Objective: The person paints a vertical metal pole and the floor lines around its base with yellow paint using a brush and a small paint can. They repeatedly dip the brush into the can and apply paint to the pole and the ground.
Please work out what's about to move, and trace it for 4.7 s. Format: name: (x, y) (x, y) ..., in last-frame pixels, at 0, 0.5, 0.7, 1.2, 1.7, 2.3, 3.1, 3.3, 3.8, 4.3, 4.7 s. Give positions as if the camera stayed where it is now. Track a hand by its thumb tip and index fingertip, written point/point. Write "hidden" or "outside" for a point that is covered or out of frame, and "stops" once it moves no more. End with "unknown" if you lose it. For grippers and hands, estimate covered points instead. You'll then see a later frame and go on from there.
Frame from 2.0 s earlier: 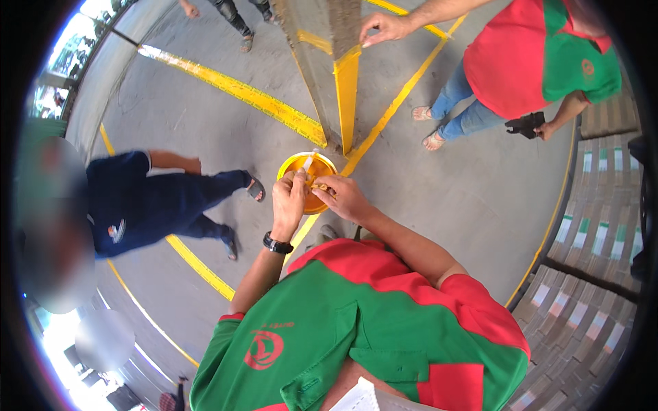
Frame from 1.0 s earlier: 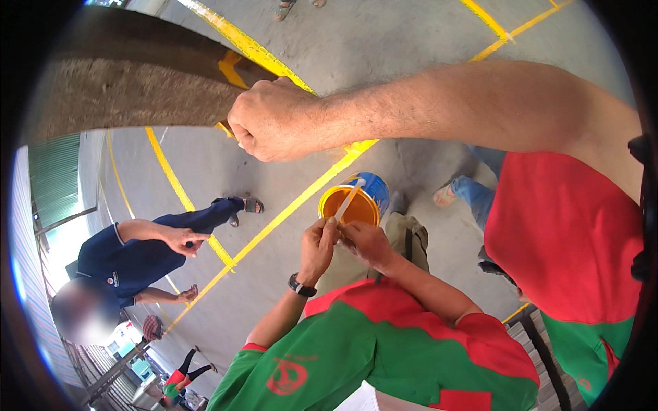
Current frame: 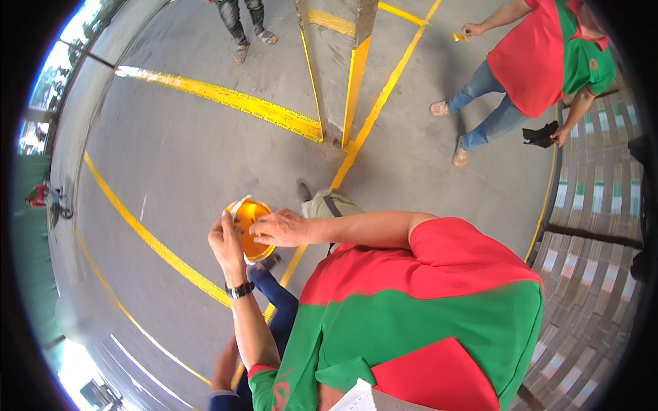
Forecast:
small blue can of yellow paint: (250, 229) (206, 157) (201, 134) (209, 131) (234, 162) (277, 154) (284, 159) (284, 156) (285, 152) (283, 151) (282, 147)
wooden-handled paintbrush: (253, 228) (207, 182) (198, 152) (197, 137) (240, 147) (280, 158) (284, 162) (285, 159) (291, 153) (288, 159) (294, 152)
left hand: (224, 213)/(238, 225) (190, 154)/(199, 166) (186, 124)/(192, 138) (207, 113)/(208, 123) (230, 147)/(228, 153) (283, 147)/(284, 152) (292, 148)/(293, 151) (293, 145)/(293, 148) (289, 137)/(290, 142) (291, 139)/(292, 145) (291, 127)/(292, 134)
right hand: (256, 242)/(254, 233) (206, 187)/(207, 180) (198, 158)/(201, 152) (190, 142)/(198, 139) (220, 171)/(225, 168) (278, 163)/(284, 161) (285, 163)/(290, 161) (284, 160)/(289, 158) (289, 152)/(294, 151) (297, 166)/(296, 166) (307, 168)/(302, 166)

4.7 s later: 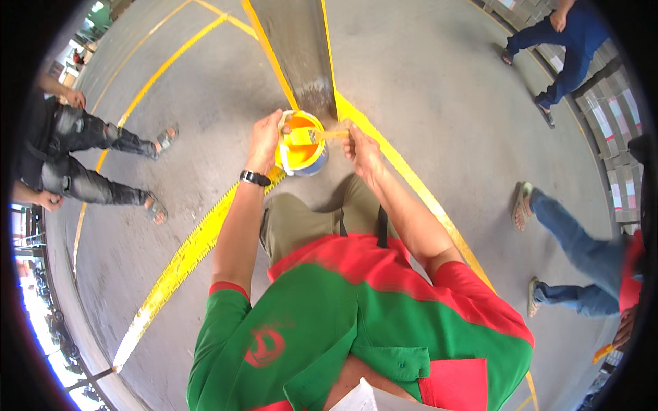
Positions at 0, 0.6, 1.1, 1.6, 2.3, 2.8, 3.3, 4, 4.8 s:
small blue can of yellow paint: (301, 144) (291, 114) (313, 159) (314, 175) (314, 178) (314, 179) (315, 170) stops
wooden-handled paintbrush: (319, 136) outside hidden hidden hidden hidden hidden hidden hidden
left hand: (279, 110)/(290, 118) (257, 57)/(281, 68) (305, 130)/(310, 143) (310, 160)/(313, 167) (305, 167)/(305, 173) (309, 167)/(300, 172) (310, 172)/(296, 166) (308, 160)/(297, 157) (314, 156)/(306, 156)
right hand: (353, 126)/(346, 134) outside unknown

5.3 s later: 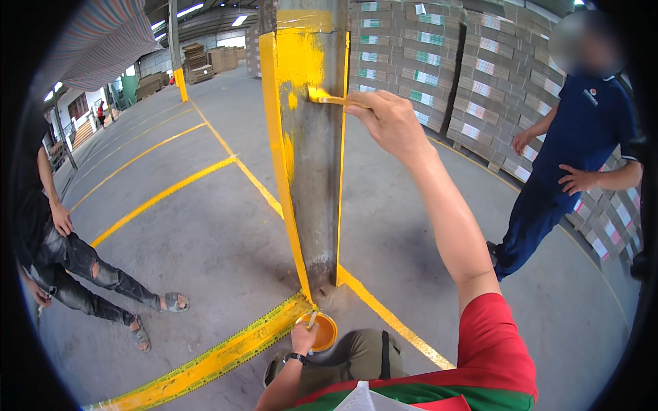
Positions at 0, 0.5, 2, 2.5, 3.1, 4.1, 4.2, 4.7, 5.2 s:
small blue can of yellow paint: (318, 333) (318, 332) (318, 332) (324, 327) (316, 312) (321, 290) (322, 283) (328, 266) (313, 281)
wooden-handled paintbrush: (335, 100) (332, 80) (344, 46) (346, 212) (348, 282) (341, 272) (344, 260) (355, 248) (346, 201)
left hand: (318, 324)/(309, 326) (320, 321)/(310, 326) (325, 322)/(316, 326) (322, 311)/(322, 315) (307, 285)/(311, 293) (314, 252)/(318, 260) (314, 241)/(319, 250) (312, 218)/(319, 226) (302, 238)/(309, 246)
right hand: (347, 102)/(348, 93) (339, 105)/(338, 93) (345, 73)/(345, 57) (360, 207)/(363, 197) (353, 282)/(353, 274) (353, 268)/(352, 261) (358, 256)/(357, 249) (383, 243)/(377, 244) (374, 202)/(370, 199)

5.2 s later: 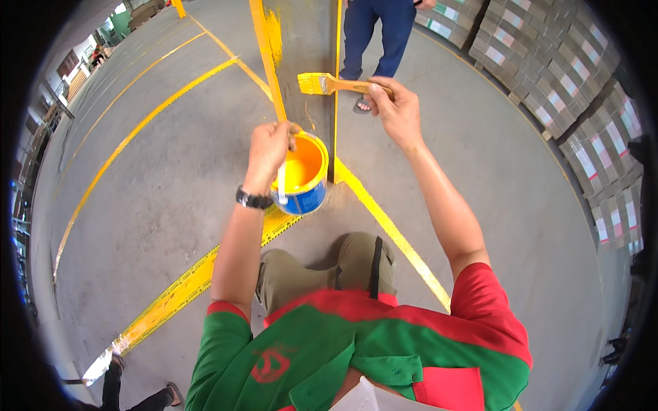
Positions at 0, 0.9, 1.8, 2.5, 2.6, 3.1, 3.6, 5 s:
small blue can of yellow paint: (299, 173) (314, 240) stops
wooden-handled paintbrush: (339, 85) (331, 8) outside outside outside outside outside outside
left hand: (288, 125)/(297, 135) (315, 226)/(319, 233) (318, 223)/(322, 230) (317, 224)/(322, 230) (318, 224)/(321, 231) (318, 224)/(323, 231) (320, 224)/(324, 231) (313, 225)/(317, 230)
right hand: (372, 89)/(368, 86) (351, 27)/(345, 15) outside outside outside outside outside outside

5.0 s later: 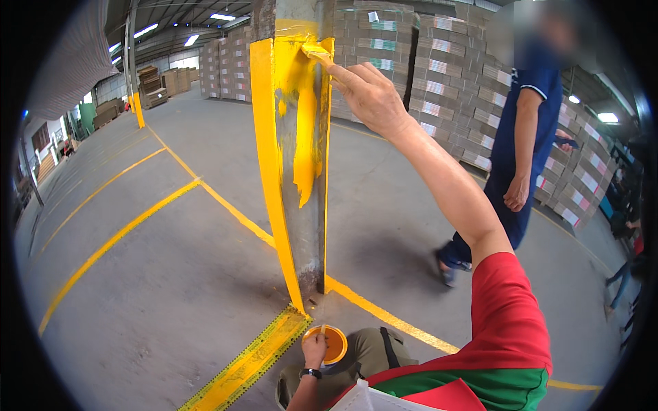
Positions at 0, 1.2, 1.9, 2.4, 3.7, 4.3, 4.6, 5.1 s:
wooden-handled paintbrush: (325, 61) (327, 61) (328, 61) (315, 64) (336, 46) (336, 89) (333, 66) (328, 83)
right hand: (337, 86)/(333, 71) (341, 84)/(325, 73) (340, 88)/(334, 75) (331, 93)/(324, 75) (351, 68)/(349, 55) (349, 106)/(348, 91) (345, 93)/(345, 79) (341, 97)/(338, 84)

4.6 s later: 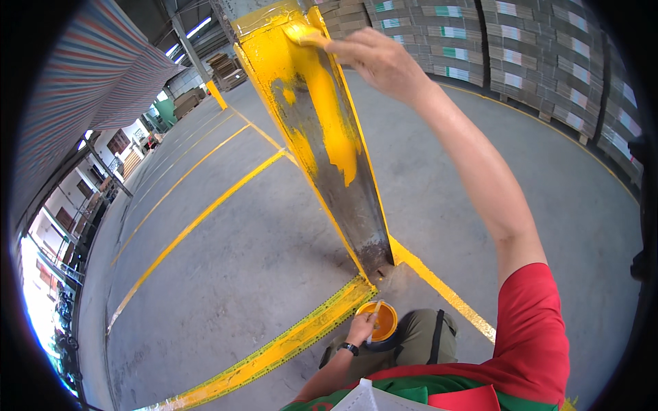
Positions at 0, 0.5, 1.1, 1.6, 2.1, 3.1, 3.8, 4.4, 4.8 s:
wooden-handled paintbrush: (314, 40) (314, 61) (299, 33) (290, 68) (317, 118) (307, 74) (307, 44) (299, 68) (304, 54)
right hand: (344, 64)/(333, 50) (338, 72)/(324, 59) (322, 58)/(306, 48) (315, 82)/(299, 75) (335, 127)/(321, 116) (320, 73)/(315, 64) (318, 55)/(317, 45) (313, 86)/(304, 69) (330, 67)/(318, 52)

